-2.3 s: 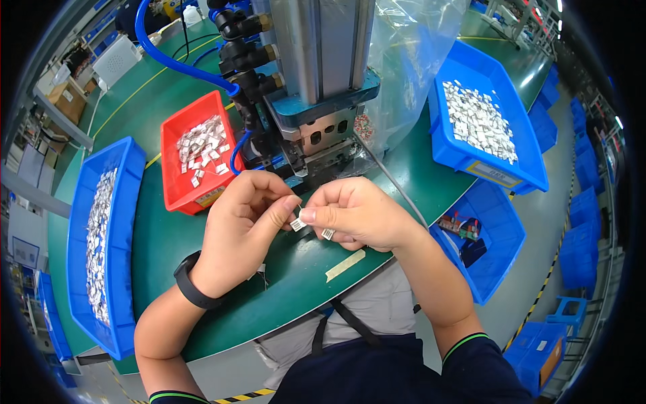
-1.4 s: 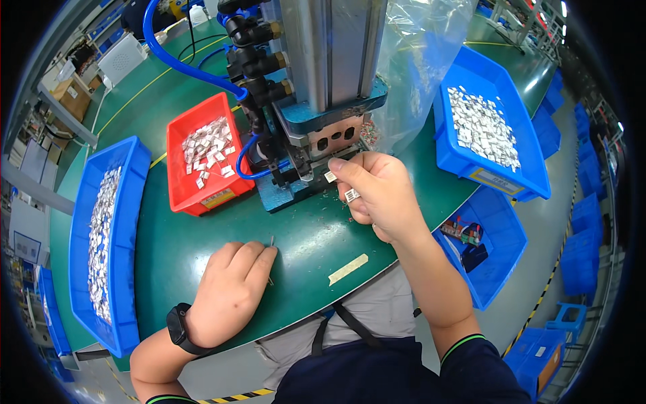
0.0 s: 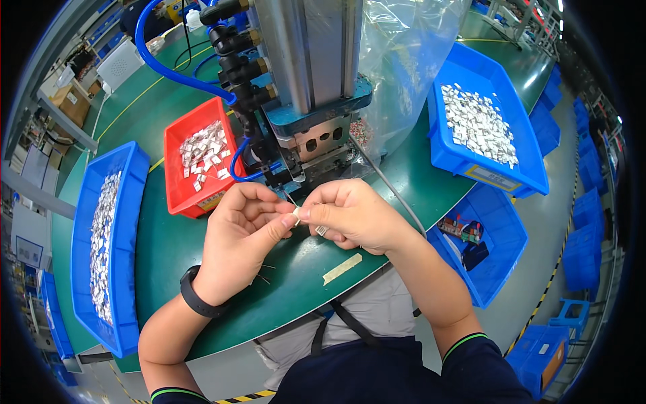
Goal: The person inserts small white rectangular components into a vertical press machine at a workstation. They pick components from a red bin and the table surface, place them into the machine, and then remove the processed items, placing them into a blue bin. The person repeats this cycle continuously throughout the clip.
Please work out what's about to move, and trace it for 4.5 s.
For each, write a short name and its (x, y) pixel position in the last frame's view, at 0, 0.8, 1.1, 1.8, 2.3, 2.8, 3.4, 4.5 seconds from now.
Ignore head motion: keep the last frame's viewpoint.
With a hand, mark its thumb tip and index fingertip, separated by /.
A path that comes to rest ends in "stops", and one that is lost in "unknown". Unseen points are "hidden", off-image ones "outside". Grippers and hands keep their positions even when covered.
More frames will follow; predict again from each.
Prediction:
bunch of small white wired components: (322, 231) (344, 197) (341, 193) (336, 211) (327, 231) (354, 204) (358, 192) (353, 234)
small white wired component: (297, 214) (322, 175) (319, 174) (322, 202) hidden hidden hidden hidden
small white wired component: hidden (258, 252) (249, 252) (288, 223) (297, 216) (328, 185) (335, 169) (304, 220)
left hand: (290, 217)/(275, 200) (255, 257)/(259, 244) (257, 259)/(254, 252) (284, 225)/(285, 217) (290, 218)/(291, 216) (293, 231)/(290, 230) (292, 246)/(286, 242) (285, 218)/(294, 218)
right hand: (303, 213)/(306, 219) (332, 171)/(335, 182) (329, 162)/(331, 179) (327, 188)/(327, 194) (305, 214)/(310, 215) (336, 173)/(342, 187) (344, 159)/(353, 182) (319, 213)/(313, 212)

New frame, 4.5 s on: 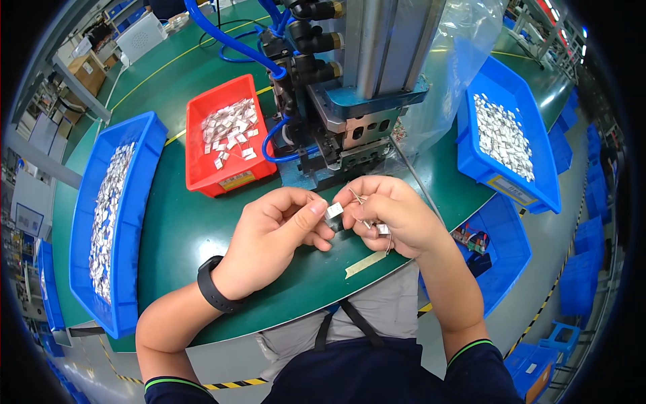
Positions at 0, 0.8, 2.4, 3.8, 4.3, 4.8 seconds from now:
bunch of small white wired components: (382, 229) (359, 223) (387, 192) (362, 217) stops
small white wired component: (334, 210) (331, 240) (360, 167) (337, 215) (336, 218) (339, 221)
left hand: (316, 206)/(323, 206) (327, 224)/(330, 215) (326, 221)/(324, 217) (317, 211)/(317, 211) (321, 210)/(323, 211) (320, 216)/(325, 216)
right hand: (351, 205)/(342, 202) (347, 227)/(335, 195) (373, 160)/(375, 178) (336, 219)/(334, 226) (335, 225)/(336, 233) (340, 222)/(339, 230)

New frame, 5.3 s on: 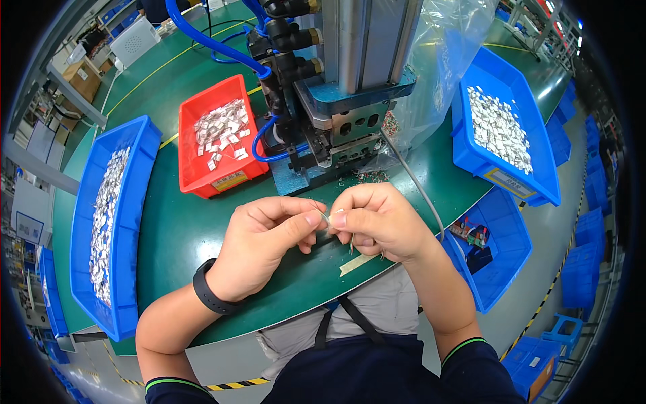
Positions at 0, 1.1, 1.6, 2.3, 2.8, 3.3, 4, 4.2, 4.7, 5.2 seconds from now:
bunch of small white wired components: hidden (389, 185) (377, 196) (357, 211) (355, 214) (356, 218) (357, 235) (358, 230) (371, 216) (370, 230)
small white wired component: (334, 215) (363, 161) (350, 182) (331, 214) (332, 216) (334, 222) (333, 239) (335, 233) hidden hidden
left hand: (311, 216)/(319, 210) (333, 237)/(336, 228) (332, 238)/(334, 229) (315, 213)/(321, 212) (313, 215)/(314, 215) (315, 219)/(314, 215) (295, 204)/(300, 205) (274, 190)/(281, 199) (256, 247)/(267, 228) (258, 238)/(261, 224)
right hand: (337, 216)/(333, 225) (368, 159)/(368, 176) unknown

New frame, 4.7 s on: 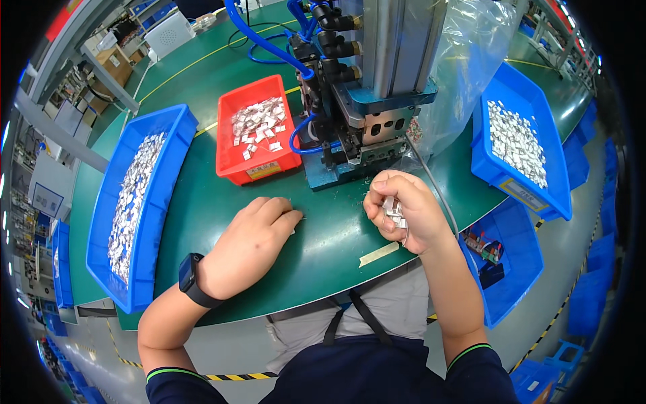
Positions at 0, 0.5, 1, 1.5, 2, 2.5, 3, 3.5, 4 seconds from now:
left hand: (284, 233)/(296, 215) (287, 224)/(292, 211) (338, 196)/(337, 181) (329, 188)/(323, 172) (322, 183)/(320, 171) (324, 186)/(323, 173) (324, 187)/(324, 174) unknown
right hand: (379, 182)/(382, 194) (365, 199)/(367, 203) (347, 199)/(346, 210) (344, 201)/(348, 212) (344, 200)/(347, 212) (344, 201)/(349, 212) (344, 200)/(347, 212) (335, 198)/(340, 207) (319, 183)/(322, 194)

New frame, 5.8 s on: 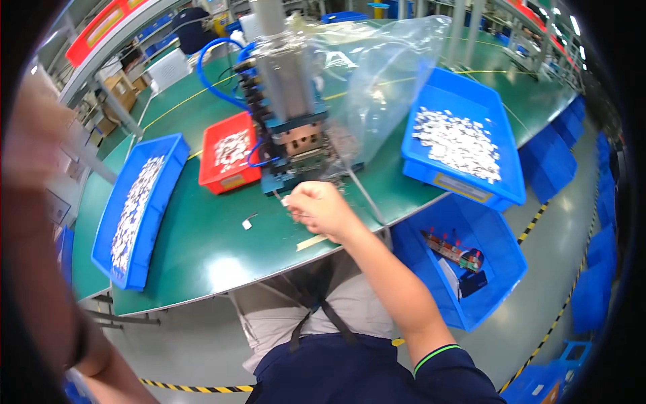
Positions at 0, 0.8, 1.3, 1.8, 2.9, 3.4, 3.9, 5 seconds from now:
bunch of small white wired components: hidden (334, 209) (330, 193) (331, 218) (325, 219) (324, 220) (330, 214) (335, 202)
small white wired component: (286, 201) (299, 204) hidden hidden hidden hidden hidden hidden
right hand: (309, 193)/(314, 200) (325, 193)/(320, 195) (319, 198)/(316, 189) (314, 199)/(314, 202) (313, 204)/(309, 215) (313, 206)/(309, 216) (321, 196)/(317, 208) (331, 184)/(329, 195)

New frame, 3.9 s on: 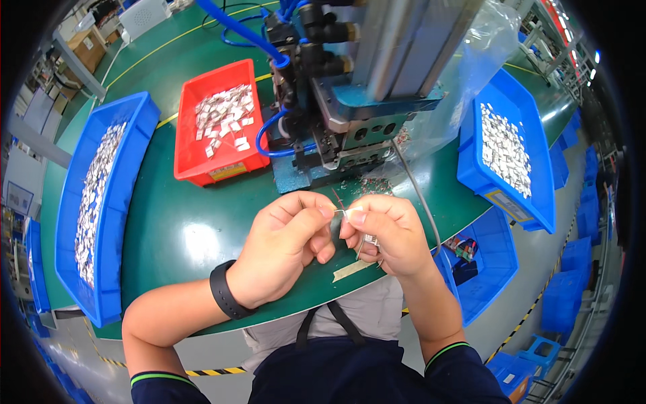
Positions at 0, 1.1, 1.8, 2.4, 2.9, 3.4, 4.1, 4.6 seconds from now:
bunch of small white wired components: (369, 240) (381, 226) (394, 215) (384, 200) (383, 197) (385, 199) (383, 218) (393, 211)
left hand: (324, 206)/(332, 210) (356, 175)/(362, 182) (334, 159)/(360, 175) (349, 170)/(355, 181) (349, 170)/(358, 178) (349, 174)/(361, 180) (356, 183)/(368, 185) (341, 190)/(350, 169)
right hand: (355, 213)/(347, 229) (375, 198)/(370, 213) (385, 190)/(379, 211) (379, 168)/(367, 187) (377, 163)/(364, 181) (379, 170)/(368, 187) (372, 190)/(369, 210) (379, 175)/(377, 185)

